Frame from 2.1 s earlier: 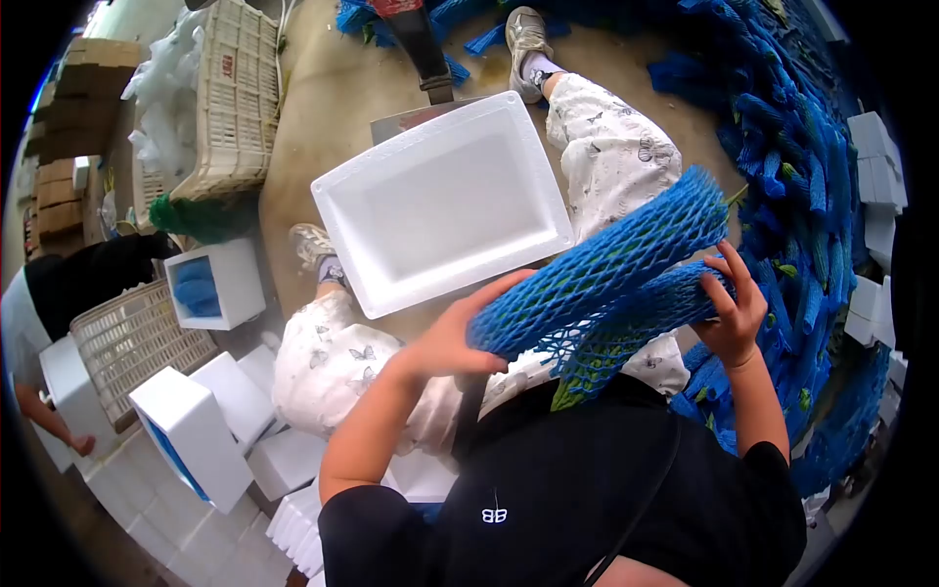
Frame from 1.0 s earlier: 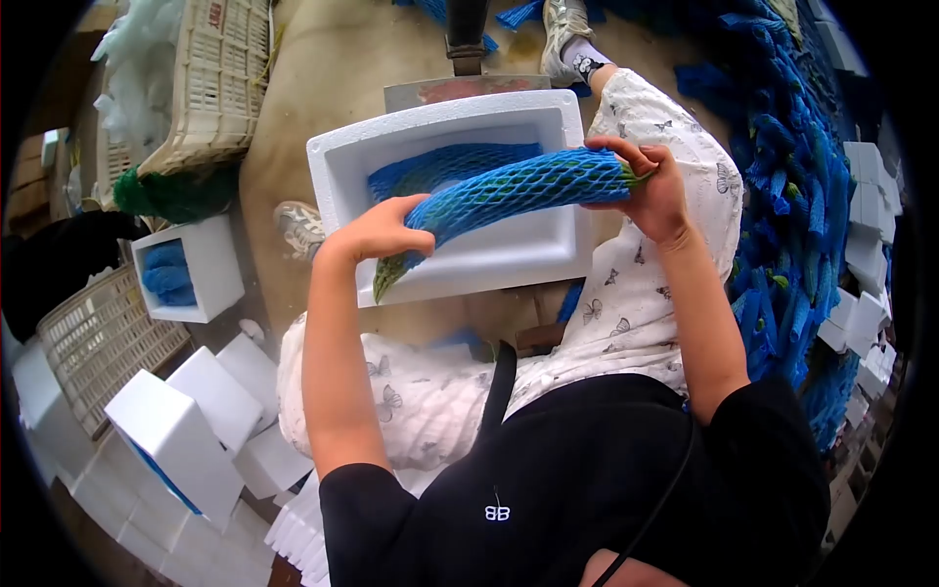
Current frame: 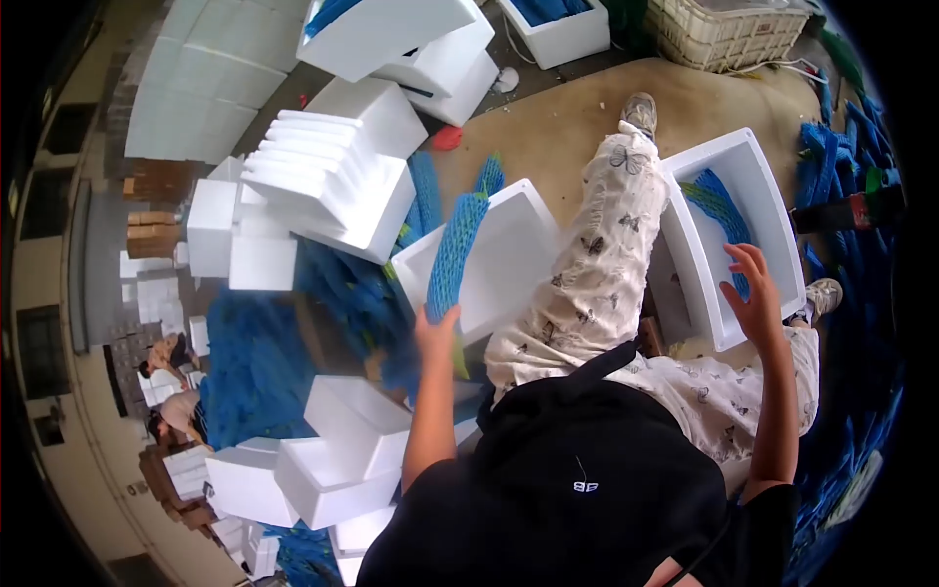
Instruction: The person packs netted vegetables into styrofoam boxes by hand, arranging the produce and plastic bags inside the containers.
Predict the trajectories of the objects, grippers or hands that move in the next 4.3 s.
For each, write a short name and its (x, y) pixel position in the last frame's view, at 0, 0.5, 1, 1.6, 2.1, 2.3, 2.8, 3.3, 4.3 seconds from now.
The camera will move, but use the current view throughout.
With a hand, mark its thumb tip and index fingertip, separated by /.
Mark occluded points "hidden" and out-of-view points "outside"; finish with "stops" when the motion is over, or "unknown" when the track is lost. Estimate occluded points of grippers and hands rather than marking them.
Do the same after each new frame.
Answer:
white styrofoam box: (734, 238) (734, 238) (728, 245) (724, 248) (720, 256) (713, 251) stops
translucent white plastic bag: hidden hidden outside outside (774, 63) (763, 246) (702, 285) (701, 282) (699, 275)
bitter gourd in blue net: hidden hidden hidden hidden hidden hidden (707, 531) (706, 514) (767, 331)
left hand: (450, 308)/(432, 301) (353, 266)/(329, 248) outside outside (724, 55)/(734, 27) (713, 223)/(729, 210) (690, 285)/(714, 260) (684, 292)/(699, 287) (688, 273)/(685, 250)
right hand: (728, 289)/(730, 249) (745, 297)/(743, 267) (735, 284)/(736, 267) (740, 249)/(742, 237) (772, 284)/(776, 270) (831, 322)/(839, 307) (675, 490)/(671, 493) (716, 516)/(708, 522) (754, 329)/(767, 314)

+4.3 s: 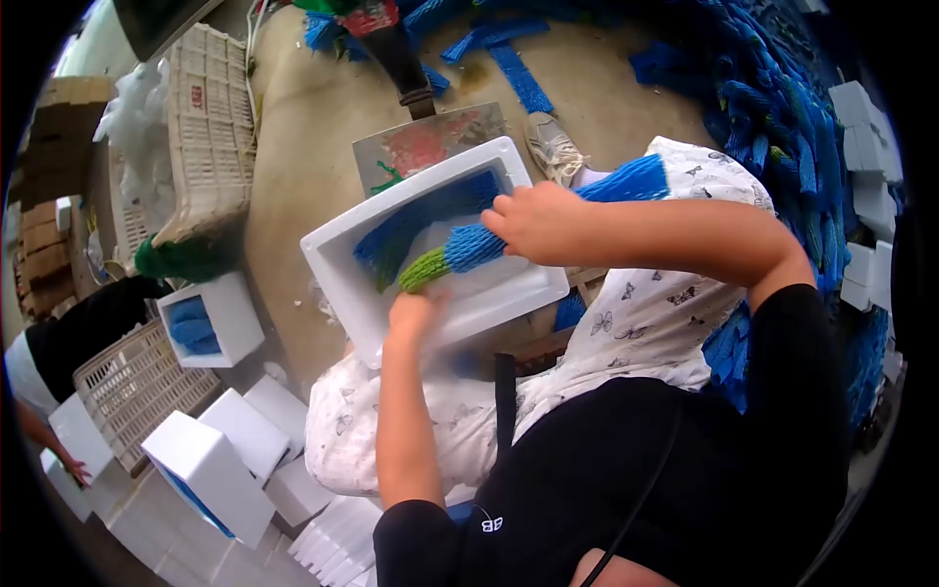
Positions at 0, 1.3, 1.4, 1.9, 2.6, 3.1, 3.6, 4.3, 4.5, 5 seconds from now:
white styrofoam box: (433, 249) (433, 249) (433, 249) (433, 249) (433, 249) (433, 249) (426, 250) (428, 245) (435, 243) (449, 238)
bitter gourd in blue net: (521, 227) (423, 251) (409, 255) hidden hidden hidden (417, 262) stops
bitter gourd in blue net: (648, 223) (648, 223) (648, 223) (644, 204) (416, 244) (416, 234) (401, 222) (410, 221) (445, 212) (445, 197)
left hand: (449, 297)/(426, 283) (404, 283)/(387, 280) (402, 277)/(386, 274) (445, 260)/(428, 241) (399, 277)/(382, 241) (382, 266)/(354, 225) (346, 278)/(324, 258) (341, 264)/(305, 245) (416, 184)/(385, 138) (440, 178)/(433, 158)
right hand: (514, 255)/(498, 224) (749, 272)/(754, 256) (708, 290)/(711, 283) (650, 250)/(663, 223) (429, 263)/(417, 225) (478, 228)/(458, 201) (470, 224)/(441, 196) (471, 212)/(446, 181) (480, 246)/(497, 227) (490, 178)/(483, 184)

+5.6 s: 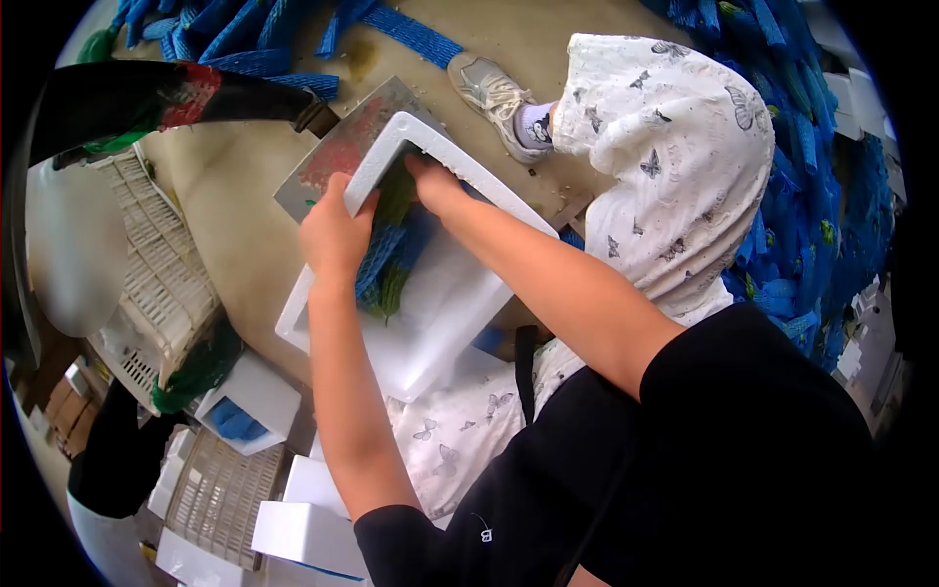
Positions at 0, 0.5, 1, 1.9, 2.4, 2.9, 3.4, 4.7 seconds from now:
white styrofoam box: (415, 257) (400, 252) (407, 318) (404, 265) (411, 289) stops
bitter gourd in blue net: (384, 227) hidden hidden hidden hidden hidden (366, 234) (366, 234)
bitter gourd in blue net: hidden (795, 262) (715, 218) (710, 179) (752, 173) (897, 262) (747, 142) outside
bitter gourd in blue net: hidden hidden hidden (685, 206) (723, 214) (775, 315) (419, 267) (480, 582)
left hand: (373, 194)/(352, 187) (396, 248)/(387, 213) (487, 275)/(463, 259) (490, 270)/(469, 251) (661, 249)/(639, 204) (811, 316)/(796, 226) (435, 287)/(404, 250) outside/(435, 577)
right hand: (404, 156)/(410, 160) (551, 395)/(523, 364) (686, 239)/(700, 242) (679, 233)/(707, 210) (719, 239)/(736, 207) (834, 251)/(818, 216) (729, 213)/(750, 169) (525, 578)/(468, 569)

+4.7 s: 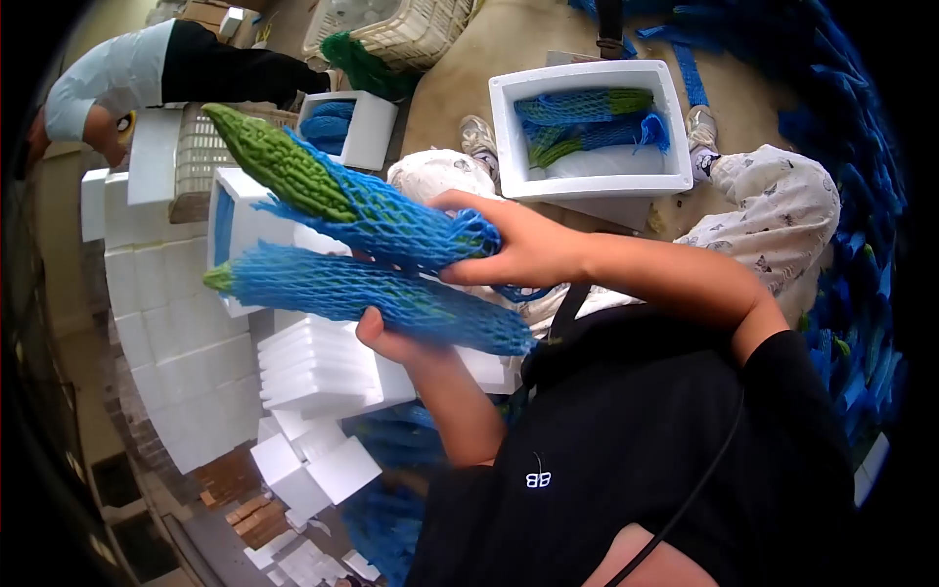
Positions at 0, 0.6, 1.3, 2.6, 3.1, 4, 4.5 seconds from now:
bitter gourd in blue net: (352, 198) (589, 136) (582, 141) hidden hidden hidden (583, 138)
bitter gourd in blue net: hidden hidden hidden (736, 357) (724, 414) (691, 102) (614, 170)
bitter gourd in blue net: hidden hidden hidden (775, 406) (767, 401) (747, 74) (620, 50)
left hand: (364, 310)/(346, 248) (416, 180)/(402, 149) (549, 161)/(540, 126) (600, 156)/(604, 129) (599, 157)/(586, 152) (714, 225)/(740, 209) (566, 170)/(571, 151)
right hand: (449, 283)/(424, 219) (630, 131)/(619, 116) (634, 140)/(617, 113) (748, 384)/(759, 377) (743, 395)/(745, 410) (760, 161)/(766, 129) (670, 114)/(634, 68)

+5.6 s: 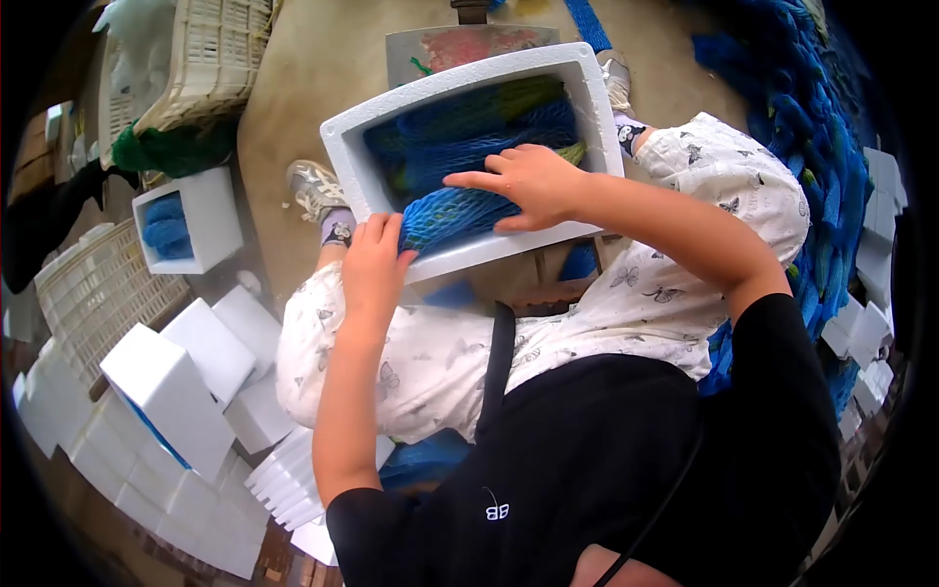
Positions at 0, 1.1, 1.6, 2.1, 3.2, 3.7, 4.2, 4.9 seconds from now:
bitter gourd in blue net: (477, 203) (498, 180) hidden hidden hidden hidden hidden hidden
bitter gourd in blue net: hidden hidden hidden hidden (702, 197) (702, 197) (709, 184) (547, 151)
bitter gourd in blue net: hidden hidden hidden (728, 341) (728, 341) (742, 286) (749, 193) (606, 87)
bitter gourd in blue net: hidden hidden hidden hidden (646, 213) (634, 203) (622, 193) (622, 193)
left hand: (413, 260)/(401, 220) (449, 185)/(443, 178) (544, 187)/(551, 166) (535, 203)/(523, 160) (536, 192)/(528, 150) (547, 195)/(546, 153) (537, 202)/(528, 156) (482, 252)/(491, 232)
right hand: (508, 215)/(455, 185) (541, 167)/(536, 158) (762, 268)/(769, 261) (748, 304)/(768, 286) (716, 253)/(714, 260) (721, 278)/(714, 282) (692, 218)/(730, 196) (633, 136)/(560, 87)

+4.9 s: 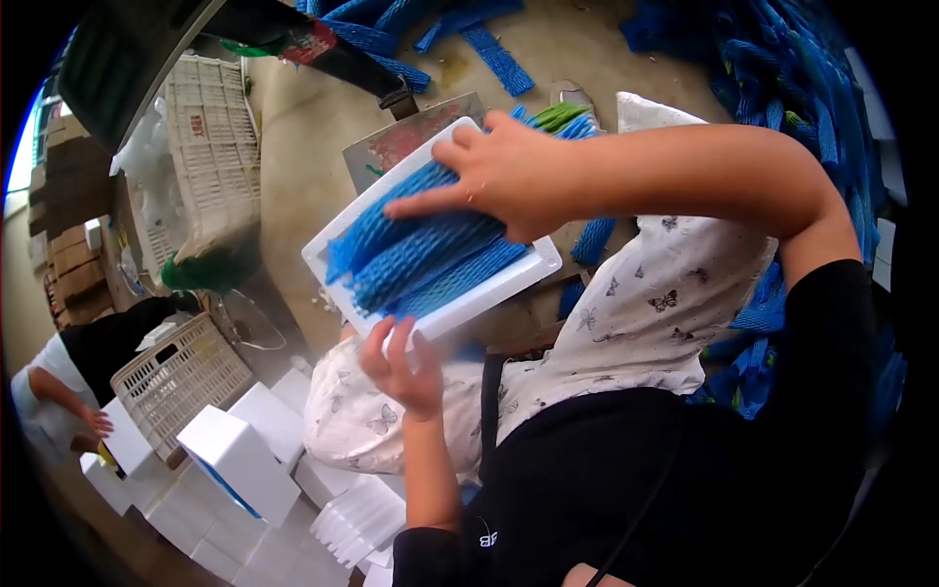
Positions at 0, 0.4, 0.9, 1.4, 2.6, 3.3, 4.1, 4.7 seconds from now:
bitter gourd in blue net: (433, 247) (433, 229) (444, 230) (418, 237) stops
bitter gourd in blue net: (403, 208) (384, 220) (406, 210) (399, 214) stops
bitter gourd in blue net: (643, 214) (643, 214) (649, 211) (654, 208) (424, 268) (389, 273) (419, 269) (399, 327)
bitter gourd in blue net: (593, 238) (593, 238) (593, 238) (593, 238) (415, 313) (434, 300) (434, 300) hidden
left hand: (413, 334)/(406, 321) (411, 260)/(355, 217) (405, 264)/(382, 207) (409, 258)/(386, 200) (249, 349)/(235, 334) (269, 339)/(245, 321) (412, 342)/(393, 320) (369, 362)/(358, 343)
right hand: (499, 204)/(393, 211) (483, 206)/(422, 189) (626, 197)/(642, 195) (621, 215)/(663, 193) (447, 304)/(400, 292) (441, 380)/(437, 367) (495, 247)/(472, 215) (459, 323)/(387, 321)

